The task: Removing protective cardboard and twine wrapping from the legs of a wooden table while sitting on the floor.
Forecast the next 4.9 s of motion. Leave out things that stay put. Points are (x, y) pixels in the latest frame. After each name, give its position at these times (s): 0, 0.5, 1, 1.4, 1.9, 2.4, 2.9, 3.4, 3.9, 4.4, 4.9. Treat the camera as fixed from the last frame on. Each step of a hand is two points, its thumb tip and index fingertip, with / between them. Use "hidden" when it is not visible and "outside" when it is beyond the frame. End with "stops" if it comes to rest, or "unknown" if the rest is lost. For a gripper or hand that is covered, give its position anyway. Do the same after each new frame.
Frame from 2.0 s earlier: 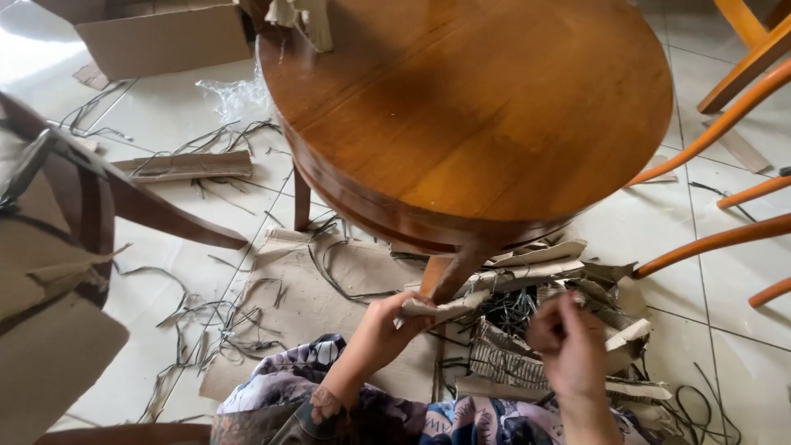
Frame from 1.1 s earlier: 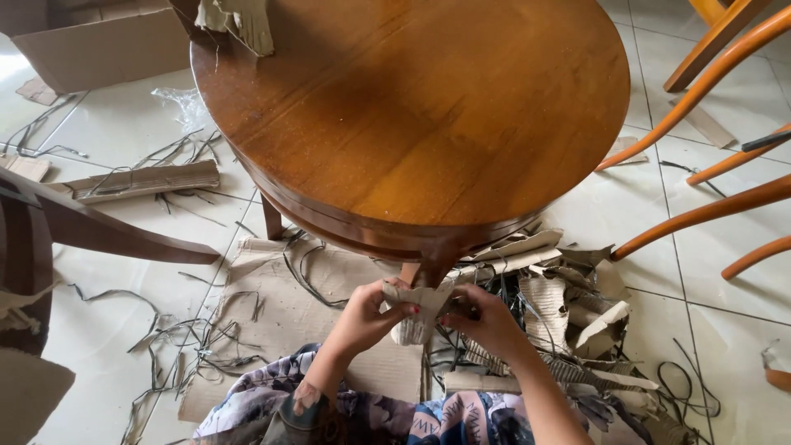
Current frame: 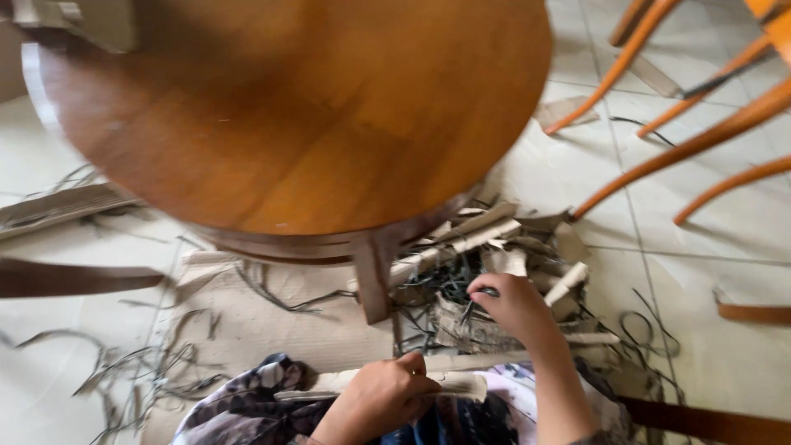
long corrugated cardboard strip: (371, 382) (392, 377) (353, 360) (226, 355) (222, 340) stops
curled cardboard piece: (472, 331) (449, 326) (452, 347) (358, 360) (326, 329) (323, 331) (373, 319) (363, 323) (362, 328) (362, 302) (357, 300)
dark plastic twine piece: hidden hidden hidden (381, 290) hidden hidden hidden hidden hidden hidden (424, 269)
left hand: (422, 399)/(437, 393) (430, 409)/(450, 410) (377, 387)/(405, 386) (303, 353)/(290, 286) (371, 337)/(365, 297) (376, 340)/(368, 306) (395, 338)/(386, 315) (385, 340)/(378, 316) (385, 340)/(377, 322) (370, 306)/(323, 279) (365, 303)/(322, 279)
right hand: (475, 301)/(471, 294) (442, 296)/(441, 300) (454, 314)/(438, 306) (408, 315)/(395, 328) (399, 330)/(407, 327) (461, 276)/(469, 271) (389, 309)/(388, 300) (401, 321)/(397, 293) (399, 334)/(397, 296) (400, 295)/(411, 272) (435, 282)/(420, 273)

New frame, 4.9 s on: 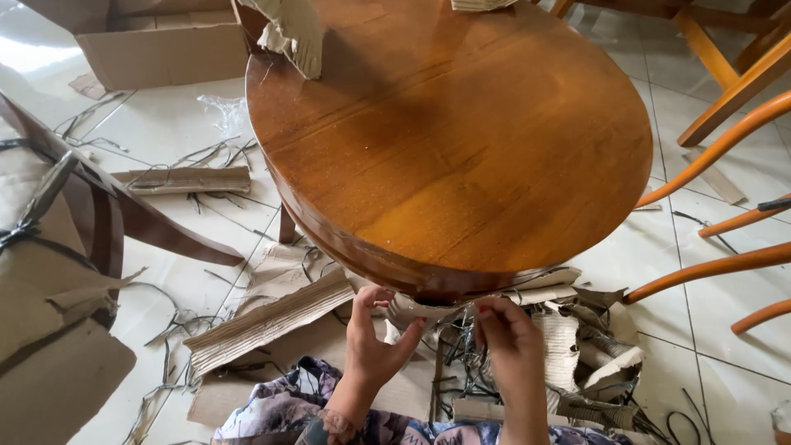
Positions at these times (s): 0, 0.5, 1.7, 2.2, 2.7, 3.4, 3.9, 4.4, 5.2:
curled cardboard piece: (415, 315) (418, 318) (396, 338) (415, 340) (430, 308) (435, 319) (413, 328) stops
dark plastic twine piece: (476, 304) (450, 315) (374, 322) (422, 321) (457, 323) (461, 308) (444, 316) (446, 324) (424, 309)
left hand: (417, 320)/(388, 288) (422, 323)/(399, 291) (403, 317)/(398, 305) (422, 329)/(420, 327) (440, 326)/(438, 320) (440, 332)/(448, 316) (432, 333)/(439, 332) (432, 333)/(437, 334) (388, 290)/(398, 285)
right hand: (483, 319)/(472, 307) (465, 309)/(475, 286) (403, 306)/(425, 289) (444, 314)/(436, 300) (463, 319)/(472, 302) (454, 338)/(468, 321) (446, 325)/(451, 314) (447, 336)/(455, 333) (450, 346)/(440, 354)

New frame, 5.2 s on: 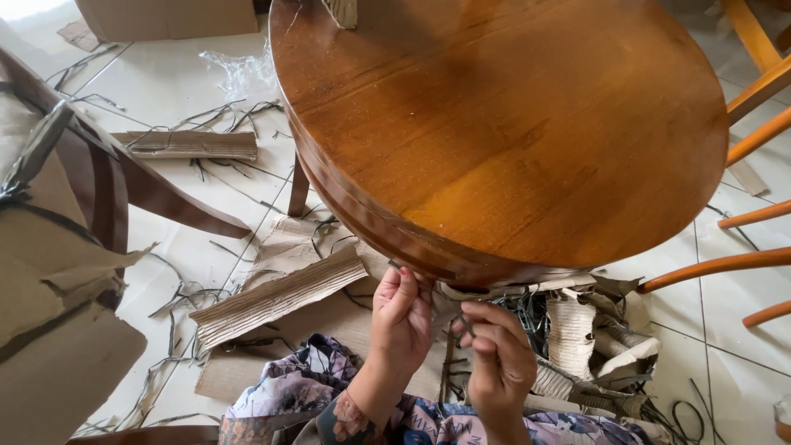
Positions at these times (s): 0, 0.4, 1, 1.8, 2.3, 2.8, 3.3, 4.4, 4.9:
dark plastic twine piece: (445, 294) (442, 294) (436, 301) (432, 303) (434, 293) (434, 294) (434, 299) (465, 295) (460, 291)
left hand: (407, 273)/(418, 268) (412, 268)/(424, 262) (446, 307)/(440, 297) (424, 313)/(437, 297) (440, 305)/(417, 288) (433, 308)/(427, 318) (430, 308)/(401, 287) (407, 293)/(389, 286) (429, 384)/(441, 375)
right hand: (472, 335)/(460, 342) (469, 324)/(473, 325) (470, 324)/(476, 322) (460, 311)/(464, 310) (456, 308)/(460, 295) (457, 309)/(453, 297) (454, 310)/(449, 298) (484, 331)/(502, 307) (460, 346)/(458, 346)

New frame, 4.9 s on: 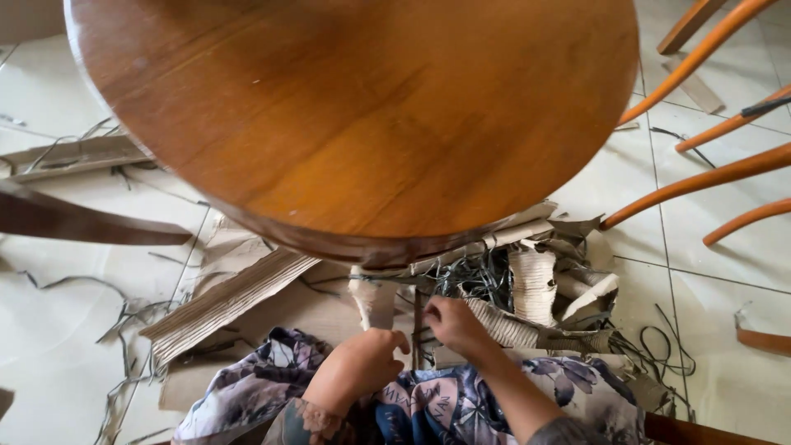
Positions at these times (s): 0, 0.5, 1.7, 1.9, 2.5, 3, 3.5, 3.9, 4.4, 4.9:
thin dark twine piece: hidden (463, 286) (419, 280) (402, 277) (384, 267) (389, 310) (394, 303) (375, 309) stops
left hand: (391, 369)/(403, 357) (397, 353)/(406, 342) (353, 300)/(358, 303) (335, 270)/(336, 267) (322, 247)/(337, 247) (386, 315)/(389, 303) (378, 321)/(387, 308) (365, 333)/(370, 329) (351, 318)/(359, 315) (362, 320)/(364, 312)
right hand: (427, 320)/(426, 320) (463, 293)/(461, 292) (492, 289)/(488, 283) (470, 265)/(468, 255) (440, 258)/(431, 255) (390, 333)/(388, 325) (403, 320)/(402, 305) (382, 309)/(386, 302) (386, 314)/(381, 320) (395, 309)/(388, 307)

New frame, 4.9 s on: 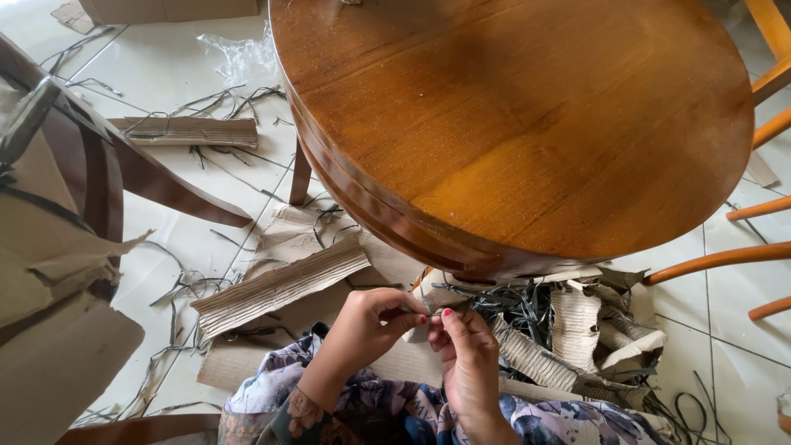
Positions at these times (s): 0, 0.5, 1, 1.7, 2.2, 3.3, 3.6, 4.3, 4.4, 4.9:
thin dark twine piece: (433, 316) (435, 315) (436, 314) (440, 323) (434, 331) (427, 328) (450, 305) (459, 288) (461, 287) (457, 281)
left hand: (421, 324)/(425, 316) (431, 330)/(428, 332) (429, 338)/(428, 335) (430, 342)/(431, 332) (420, 343)/(427, 335) (419, 336)/(422, 331) (422, 345)/(428, 334) (410, 278)/(429, 260) (412, 284)/(430, 265) (408, 259)/(404, 229)
right hand: (449, 319)/(441, 316) (450, 318)/(472, 307) (448, 324)/(462, 306) (450, 329)/(449, 307) (458, 323)/(446, 329) (431, 339)/(429, 319) (478, 314)/(484, 292) (493, 281)/(490, 305) (493, 280)/(491, 303) (487, 275)/(491, 298)

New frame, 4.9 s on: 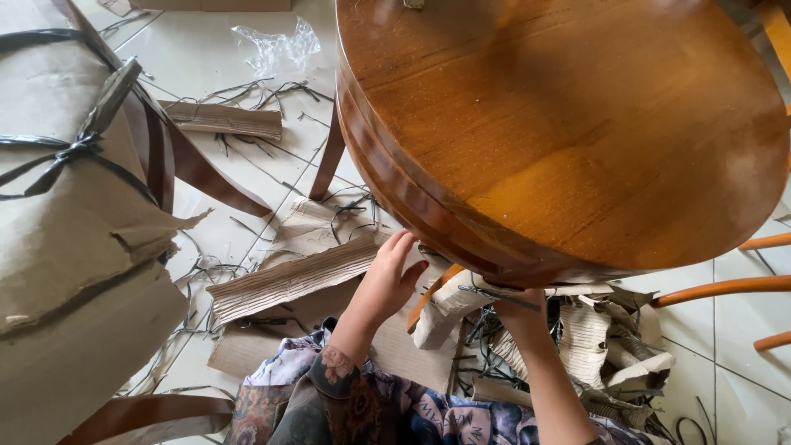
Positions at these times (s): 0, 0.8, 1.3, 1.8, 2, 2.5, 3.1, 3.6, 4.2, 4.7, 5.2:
thin dark twine piece: (475, 292) (465, 313) (463, 328) (466, 318) (462, 318) (455, 333) (447, 327) (433, 332) (438, 327) (438, 336) (451, 328)
left hand: (430, 266)/(428, 237) (428, 345)/(427, 349) (453, 344)/(461, 335) (448, 330)/(466, 314) (444, 318)/(451, 276) (446, 329)/(452, 284) (436, 331)/(453, 299) (414, 325)/(440, 298) (436, 337)/(454, 290) (435, 341)/(455, 298) (440, 323)/(465, 298)
right hand: (503, 288)/(506, 311) (486, 330)/(480, 322) (451, 355)/(454, 340) (463, 330)/(467, 316) (455, 339)/(467, 314) (452, 332)/(450, 326) (460, 329)/(448, 331) (443, 348)/(439, 342) (438, 344)/(450, 317) (440, 352)/(445, 327) (449, 351)/(456, 327)

